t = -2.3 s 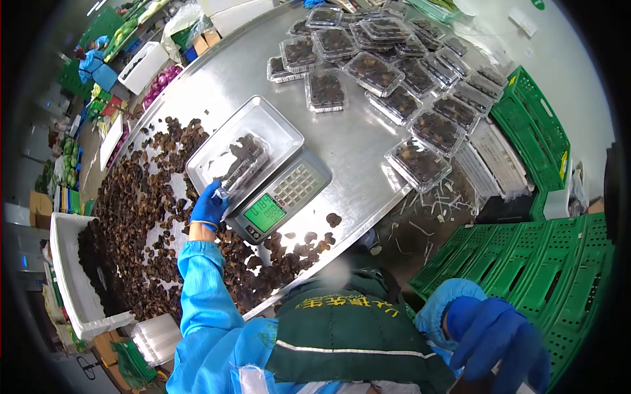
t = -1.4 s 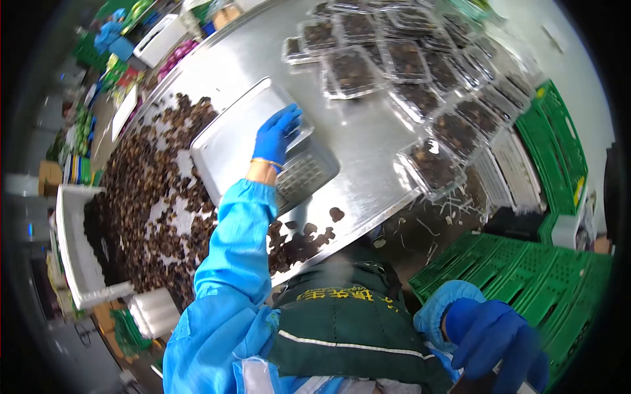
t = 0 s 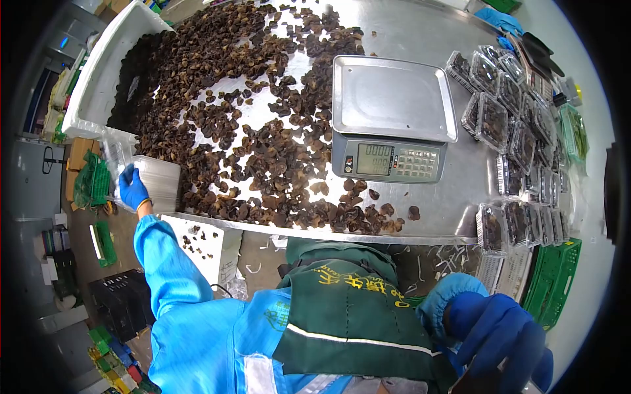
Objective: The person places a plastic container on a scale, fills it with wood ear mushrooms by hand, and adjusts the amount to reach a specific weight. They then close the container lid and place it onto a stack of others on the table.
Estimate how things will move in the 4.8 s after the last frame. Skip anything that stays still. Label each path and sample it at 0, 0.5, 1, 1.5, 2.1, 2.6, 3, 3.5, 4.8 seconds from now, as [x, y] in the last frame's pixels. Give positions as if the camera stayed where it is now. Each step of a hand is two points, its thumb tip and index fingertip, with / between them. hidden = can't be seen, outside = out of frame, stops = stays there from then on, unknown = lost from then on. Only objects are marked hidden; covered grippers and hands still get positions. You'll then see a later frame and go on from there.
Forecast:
clear plastic clamshell container: [118, 158] [222, 83] [374, 94] [377, 89] stops
handful of wood ear mushrooms: hidden hidden hidden [283, 144] [297, 103] [390, 98] [377, 97] [377, 97] hidden
left hand: [137, 169]/[134, 166] [228, 109]/[223, 105] [378, 125]/[385, 102] [300, 162]/[270, 125] [310, 107]/[300, 101] [386, 101]/[389, 81] [325, 80]/[321, 58] [315, 90]/[310, 86] [341, 130]/[338, 124]
right hand: [515, 377]/outside [498, 388]/outside [498, 377]/[509, 393] [525, 339]/[544, 349] [515, 354]/[538, 367] [528, 345]/[542, 363] [543, 300]/[569, 310] [508, 293]/[493, 301] [497, 371]/[518, 389]

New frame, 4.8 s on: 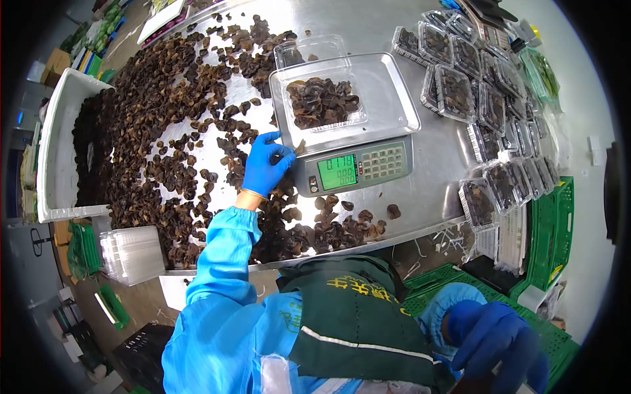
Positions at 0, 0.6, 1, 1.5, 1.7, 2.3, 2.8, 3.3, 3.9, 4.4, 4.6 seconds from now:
left hand: [293, 158]/[288, 152] [302, 151]/[296, 146] [311, 108]/[308, 100] [266, 155]/[259, 142] [267, 180]/[262, 174] [270, 150]/[255, 132] [268, 127]/[267, 126] [309, 98]/[307, 79] [272, 175]/[270, 170] [272, 172]/[270, 168] [263, 147]/[260, 138]
right hand: [487, 386]/outside [500, 392]/outside outside [499, 388]/outside [501, 393]/outside outside stops

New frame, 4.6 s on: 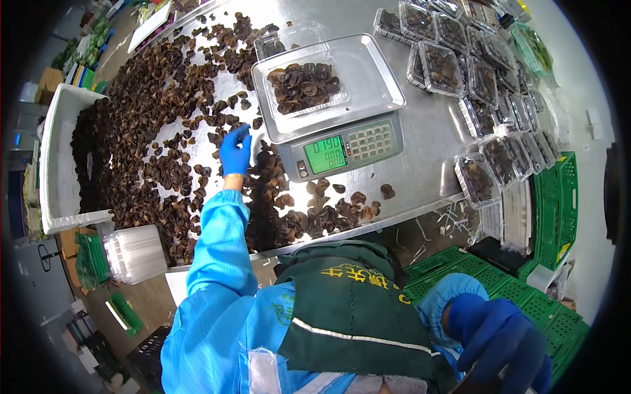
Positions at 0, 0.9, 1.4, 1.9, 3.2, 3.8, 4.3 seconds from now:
clear plastic clamshell container: [304, 82] [306, 84] [309, 82] [306, 80] [306, 80] [305, 79] [376, 57]
left hand: [249, 136]/[247, 128] [270, 101]/[257, 89] [279, 108]/[281, 101] [260, 108]/[257, 103] [279, 134]/[288, 127] [272, 98]/[256, 89] [353, 67]/[355, 67]
right hand: outside [512, 364]/[530, 380] [514, 372]/[537, 386] [520, 375]/[537, 386] [511, 389]/outside unknown

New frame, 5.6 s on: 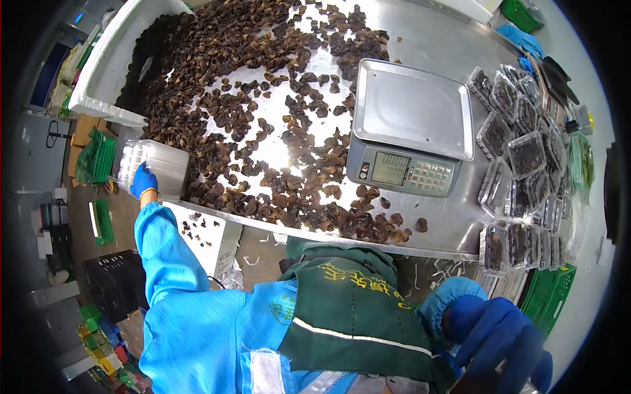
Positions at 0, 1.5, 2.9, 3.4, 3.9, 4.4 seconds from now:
clear plastic clamshell container: [133, 164] [507, 169] [397, 106] stops
left hand: [147, 168]/[144, 162] [506, 192]/[515, 198] [225, 127]/[198, 120] [218, 72]/[201, 67] [239, 49]/[227, 40] [248, 60]/[246, 48]

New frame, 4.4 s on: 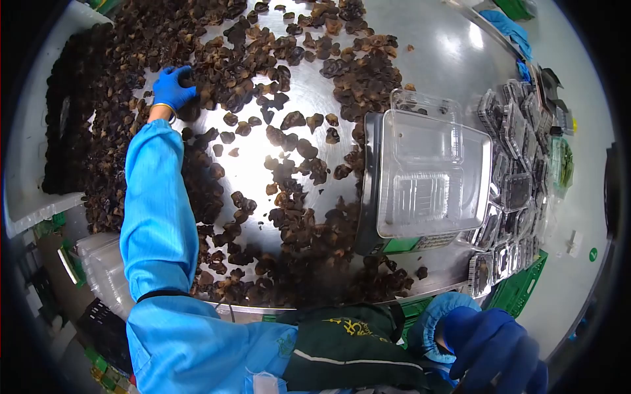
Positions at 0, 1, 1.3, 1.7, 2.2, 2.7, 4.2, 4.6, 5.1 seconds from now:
handful of wood ear mushrooms: hidden [275, 177] [291, 202] [398, 197] [426, 195] [426, 195] hidden hidden hidden
left hand: [193, 90]/[187, 68] [293, 205]/[280, 182] [306, 224]/[300, 209] [423, 244]/[432, 231] [434, 234]/[456, 219] [330, 232]/[326, 216] [335, 241]/[331, 233] [340, 252]/[337, 234] [336, 253]/[336, 240]

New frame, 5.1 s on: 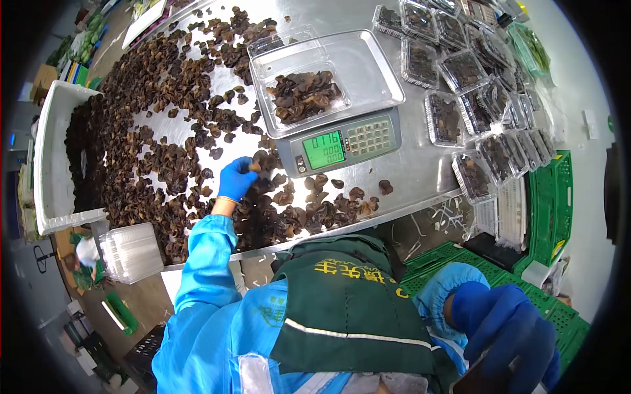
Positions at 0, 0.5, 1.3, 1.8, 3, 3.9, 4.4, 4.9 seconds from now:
left hand: [256, 172]/[254, 163] [293, 99]/[291, 76] [267, 178]/[263, 171] [272, 135]/[271, 119] [318, 107]/[330, 91] [283, 74]/[285, 66] [218, 120]/[228, 110] [235, 116]/[236, 105]

